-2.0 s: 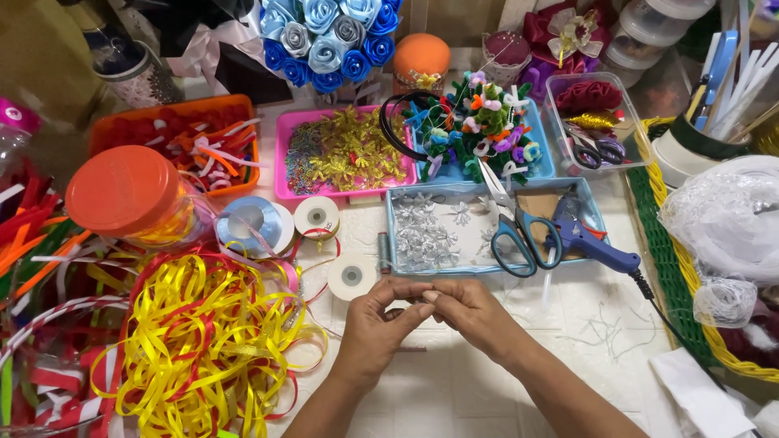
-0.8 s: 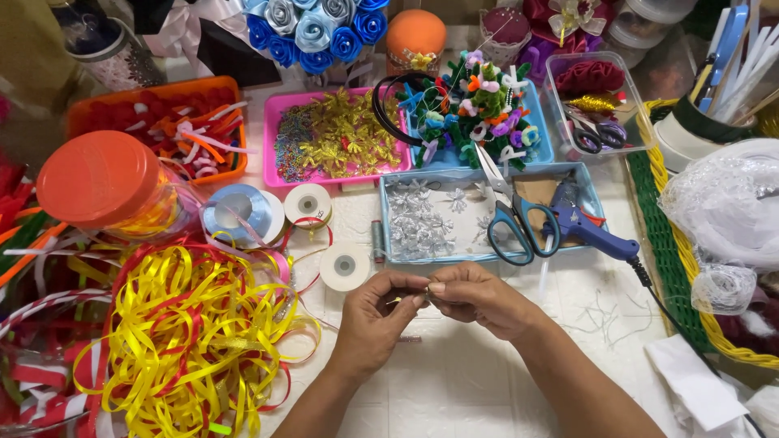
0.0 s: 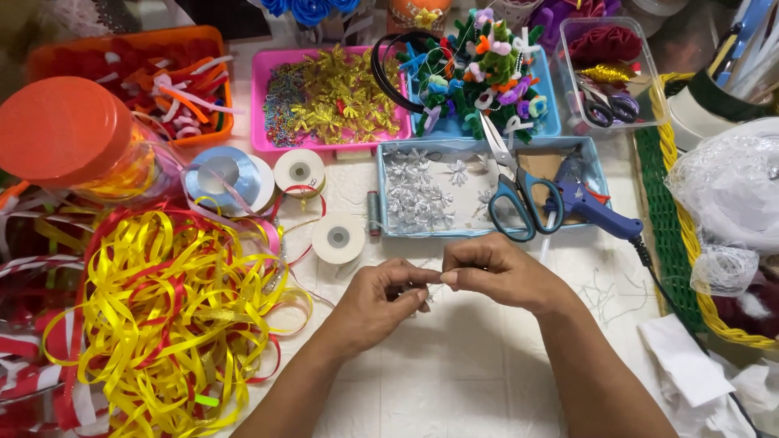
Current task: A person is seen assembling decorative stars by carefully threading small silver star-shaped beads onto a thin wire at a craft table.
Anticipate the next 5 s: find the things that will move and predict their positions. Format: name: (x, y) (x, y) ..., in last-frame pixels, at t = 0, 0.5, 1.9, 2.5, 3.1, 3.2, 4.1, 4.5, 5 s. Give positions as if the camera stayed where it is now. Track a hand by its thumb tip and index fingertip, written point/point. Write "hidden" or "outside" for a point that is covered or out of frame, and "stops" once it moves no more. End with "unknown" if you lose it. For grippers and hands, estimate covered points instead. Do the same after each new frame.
left hand: (420, 295)/(438, 276) (419, 295)/(427, 282) (422, 289)/(415, 286) (421, 284)/(417, 288) (432, 286)/(430, 290) (431, 285)/(430, 285) (433, 284)/(438, 279) (431, 278)/(435, 277) (430, 279)/(433, 273)
right hand: (445, 276)/(454, 292) (460, 292)/(462, 299) (462, 298)/(462, 305) (470, 305)/(467, 311) (464, 295)/(464, 302) (464, 292)/(465, 300) (436, 240)/(433, 245) (454, 277)/(452, 272) (448, 289)/(446, 291)

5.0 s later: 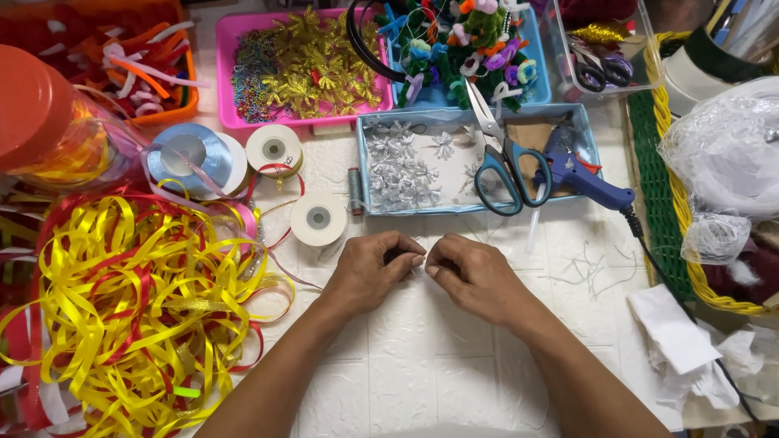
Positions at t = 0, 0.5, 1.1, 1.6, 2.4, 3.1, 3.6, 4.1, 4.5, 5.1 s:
small silver star-shaped ornament: (420, 268) (419, 273) (418, 272) (416, 267) (411, 267) (405, 267) (412, 274) stops
left hand: (418, 259)/(421, 252) (415, 259)/(419, 250) (419, 269)/(419, 257) (410, 259)/(419, 259) (410, 267)/(419, 274) (399, 256)/(399, 256) (406, 264)/(410, 262) (405, 259)/(411, 260) (408, 261)/(409, 257) (408, 262)/(414, 255)
right hand: (436, 268)/(434, 270) (427, 276)/(429, 265) (423, 273)/(418, 277) (424, 268)/(419, 273) (420, 284)/(413, 282) (421, 274)/(415, 295) (421, 267)/(418, 267) (427, 263)/(425, 273) (442, 248)/(428, 253) (430, 259)/(429, 269)

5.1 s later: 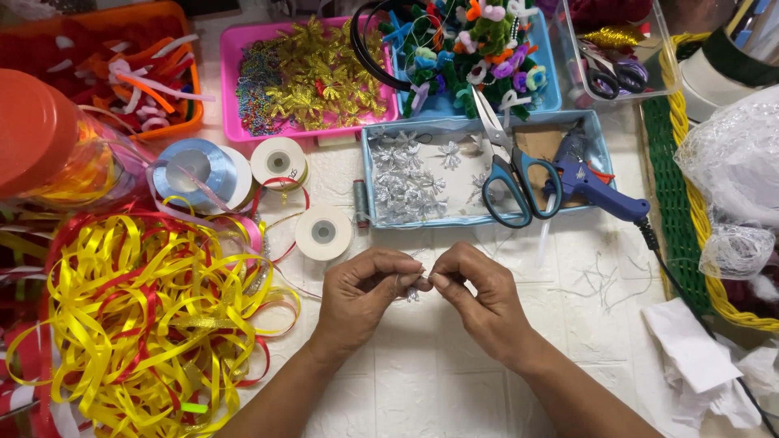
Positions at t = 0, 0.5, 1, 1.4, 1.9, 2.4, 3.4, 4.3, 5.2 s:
small silver star-shaped ornament: (411, 293) (402, 276) (398, 266) (402, 278) (408, 274) (411, 278) (412, 296) (431, 290) (442, 305)
thin silver wire: (427, 279) (421, 283) (416, 274) (417, 280) hidden hidden (409, 278) (408, 255) hidden
left hand: (412, 276)/(418, 269) (390, 260)/(392, 257) (378, 248)/(377, 244) (386, 253)/(388, 248) (394, 254)/(398, 249) (395, 256)/(399, 249) (398, 267)/(402, 262) (335, 229)/(333, 210) (435, 303)/(435, 271)
right hand: (434, 275)/(434, 285) (438, 277)/(439, 288) (432, 278)/(433, 289) (435, 284)/(430, 290) (444, 259)/(444, 266) (444, 264)/(444, 270) (438, 288)/(438, 301) (461, 272)/(467, 280) (471, 280)/(473, 290)

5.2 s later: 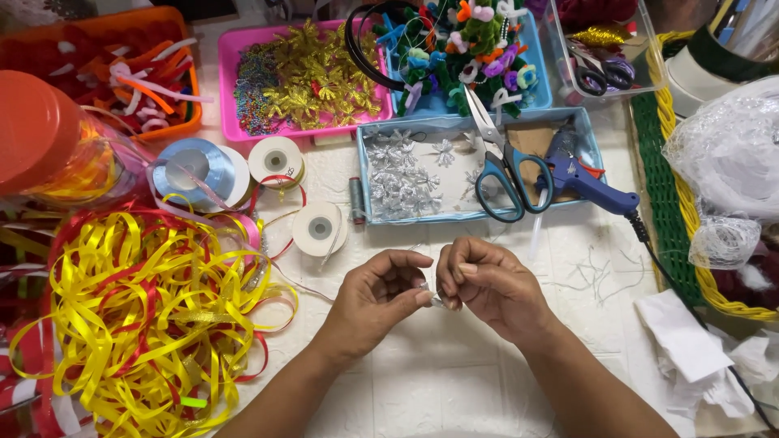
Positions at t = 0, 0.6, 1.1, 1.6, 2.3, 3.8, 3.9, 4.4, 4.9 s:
small silver star-shaped ornament: (435, 297) (415, 260) (428, 268) (432, 267) (427, 168) (443, 160) (447, 162) (435, 155) (431, 154)
left hand: (429, 295)/(428, 264) (406, 269)/(400, 258) (423, 282)/(418, 263) (415, 275)/(408, 249) (397, 174)/(345, 187) (423, 177)/(420, 164) (430, 184)/(435, 173) (401, 165)/(414, 166) (400, 163)/(410, 170)
right hand: (462, 271)/(464, 281) (442, 262)/(423, 263) (430, 280)/(417, 283) (433, 280)/(428, 283) (429, 196)/(415, 205) (476, 164)/(471, 170) (467, 167)/(465, 166) (467, 164)/(457, 163) (429, 185)/(422, 189)

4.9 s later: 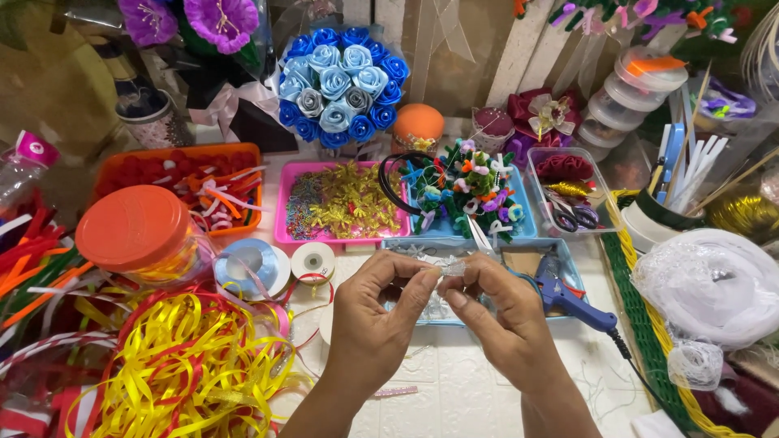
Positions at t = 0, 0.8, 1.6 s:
small silver star-shaped ornament: (452, 270) (461, 274) (438, 259)
left hand: (431, 274)/(436, 280) (447, 286)/(447, 278) (425, 274)/(424, 272)

